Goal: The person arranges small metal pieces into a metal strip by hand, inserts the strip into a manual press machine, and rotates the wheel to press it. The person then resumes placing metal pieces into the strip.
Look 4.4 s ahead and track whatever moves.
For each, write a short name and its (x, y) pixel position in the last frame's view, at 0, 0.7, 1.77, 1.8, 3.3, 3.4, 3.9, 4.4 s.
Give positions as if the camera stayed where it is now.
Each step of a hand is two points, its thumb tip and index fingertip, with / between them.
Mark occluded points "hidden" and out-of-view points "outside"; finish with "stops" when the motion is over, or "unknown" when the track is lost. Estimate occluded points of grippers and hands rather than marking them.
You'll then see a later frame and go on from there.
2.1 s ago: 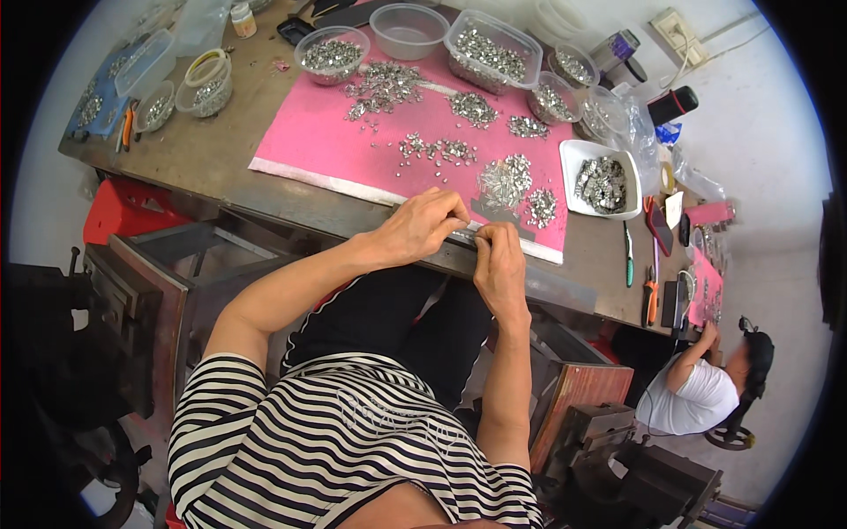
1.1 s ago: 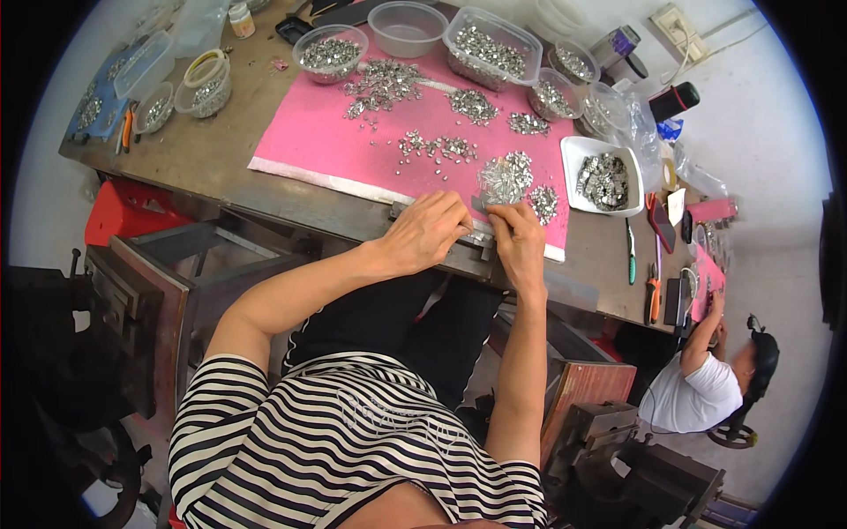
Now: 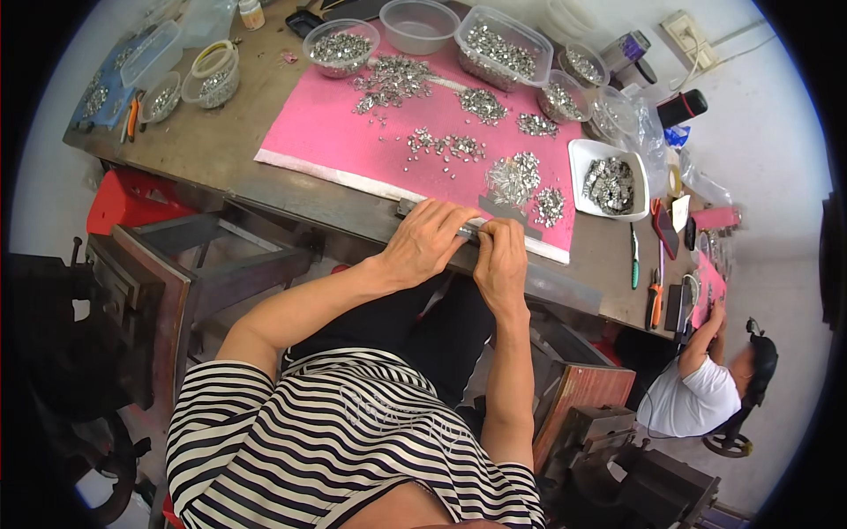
dark metal strip jig with sliding cover: (464, 231) (465, 231) (474, 234) (476, 233) (588, 433) (591, 436) stops
left hand: (460, 239)/(476, 211) (460, 237)/(476, 211) (464, 238)/(477, 214) (465, 239)/(477, 213) (602, 427)/(614, 424) (594, 433)/(610, 423) (561, 455)/(604, 430) (568, 460)/(609, 437)
right hand: (485, 232)/(487, 230) (480, 236)/(483, 231) (492, 254)/(494, 236) (493, 255)/(497, 236) (565, 464)/(579, 478) outside outside outside

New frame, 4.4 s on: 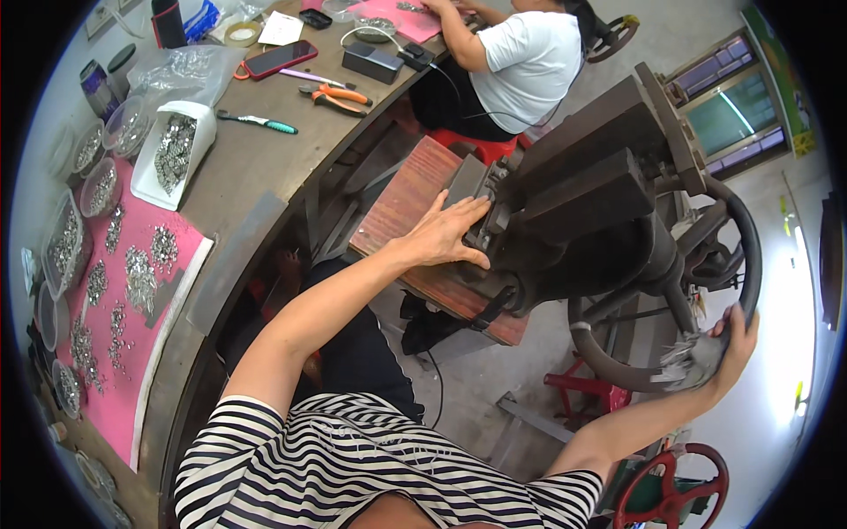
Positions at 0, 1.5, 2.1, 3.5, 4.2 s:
dark metal strip jig with sliding cover: (479, 222) (482, 206) (314, 250) (180, 347) (185, 337)
left hand: (485, 267)/(487, 199) (477, 226)/(488, 193) (295, 282)/(278, 265) (156, 427)/(146, 413) (175, 360)/(142, 354)
right hand: (736, 306)/(732, 313) (751, 274)/(770, 259) (357, 282)/(355, 231) (197, 316)/(179, 297) (181, 310)/(171, 310)

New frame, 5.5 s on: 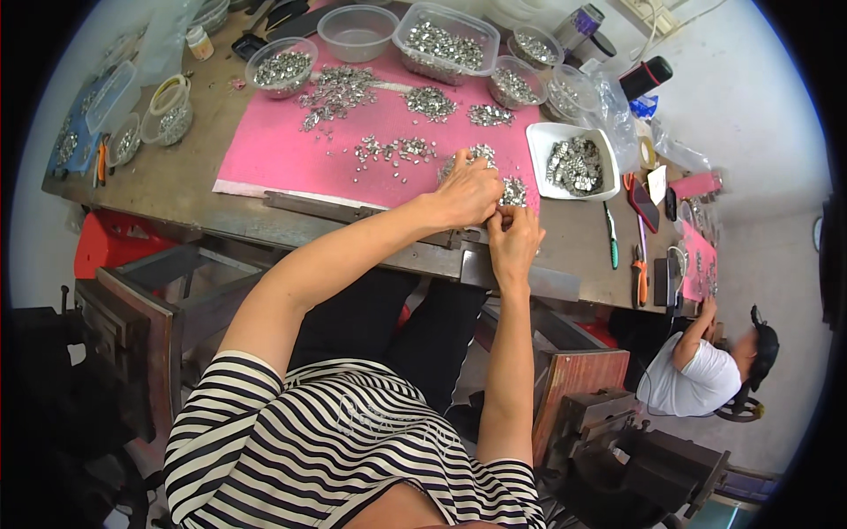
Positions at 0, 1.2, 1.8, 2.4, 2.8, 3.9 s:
left hand: (491, 204)/(487, 199) (437, 228)/(435, 213) (414, 219)/(418, 212) (412, 219)/(416, 211) (418, 220)/(421, 212) (423, 221)/(429, 209)
right hand: (496, 213)/(501, 212) (507, 213)/(508, 210) (509, 219)/(510, 215) (479, 223)/(483, 218) (438, 232)/(440, 223) (483, 207)/(484, 204)

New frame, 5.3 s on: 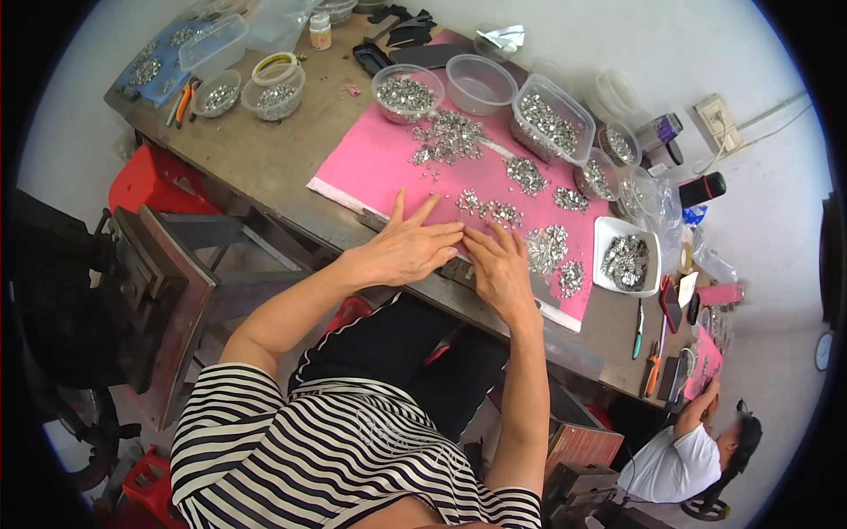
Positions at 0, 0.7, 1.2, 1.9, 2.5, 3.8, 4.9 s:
dark metal strip jig with sliding cover: (453, 268) (453, 268) (453, 268) (453, 268) (467, 278) (457, 270) (457, 270)
left hand: (448, 254)/(454, 229) (447, 230)/(447, 225) (441, 230)/(441, 226) (441, 231)/(442, 227) (469, 271)/(467, 264) (446, 225)/(445, 219) (447, 230)/(447, 228)
right hand: (475, 252)/(469, 234) (462, 228)/(469, 227) (465, 228)/(472, 228) (474, 229)/(476, 226) (489, 276)/(495, 272) (466, 223)/(467, 217) (482, 229)/(478, 222)

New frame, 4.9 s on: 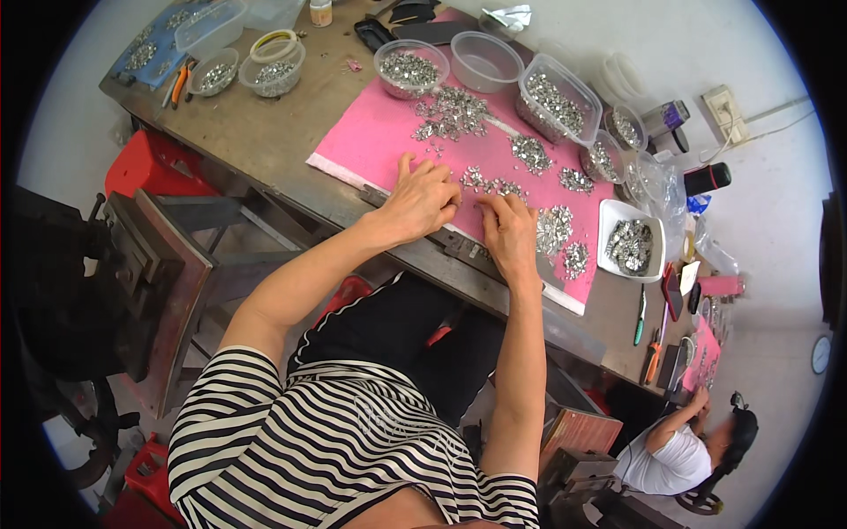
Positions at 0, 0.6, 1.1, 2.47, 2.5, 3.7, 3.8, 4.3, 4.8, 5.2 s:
dark metal strip jig with sliding cover: (457, 245) (457, 245) (477, 260) (466, 249) (466, 249) (479, 263) (480, 264) (483, 260) (472, 253) (471, 252)
left hand: (450, 208)/(449, 206) (471, 236)/(469, 231) (481, 258)/(481, 251) (447, 173)/(444, 168) (447, 174)/(444, 169) (491, 265)/(490, 257) (490, 268)/(489, 259) (489, 263)/(493, 255) stops
right hand: (486, 208)/(482, 201) (496, 224)/(501, 222) (495, 264)/(499, 260) (495, 225)/(498, 223) (498, 226)/(500, 223) (502, 269)/(508, 264) (501, 271)/(506, 265) (522, 245)/(524, 238) (484, 202)/(471, 186) (486, 200)/(480, 190)

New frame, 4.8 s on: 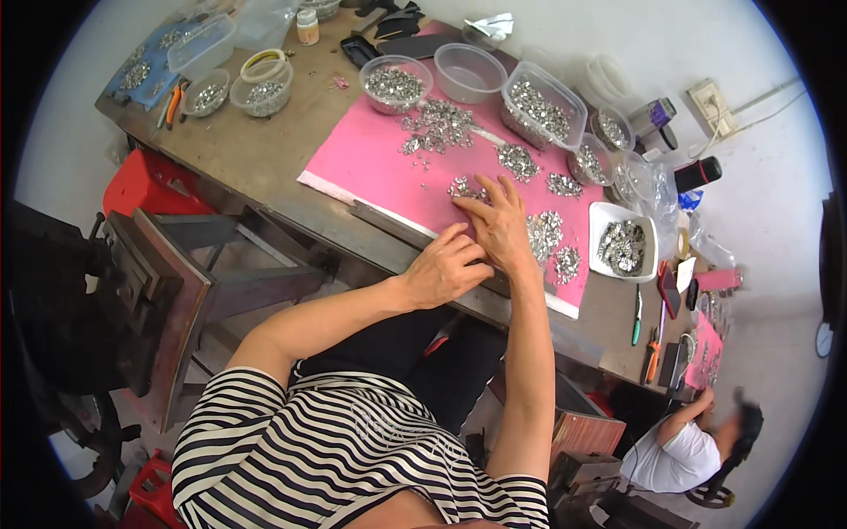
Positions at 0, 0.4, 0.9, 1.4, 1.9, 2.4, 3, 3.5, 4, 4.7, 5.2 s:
left hand: (483, 277)/(486, 271) (486, 273)/(487, 266) (485, 273)/(487, 263) (477, 269)/(480, 262) (479, 269)/(482, 261) (478, 268)/(480, 262) (466, 263)/(463, 245) (440, 270)/(432, 260) (461, 243)/(459, 211) (452, 231)/(457, 219) (463, 208)/(466, 205)
right hand: (473, 211)/(459, 196) (475, 209)/(468, 199) (466, 204)/(464, 198) (485, 213)/(490, 211) (498, 277)/(502, 272) (518, 282)/(518, 276) (512, 289)/(524, 277) (500, 298)/(516, 291) (507, 279)/(522, 257) (505, 258)/(504, 241) (486, 229)/(492, 226)

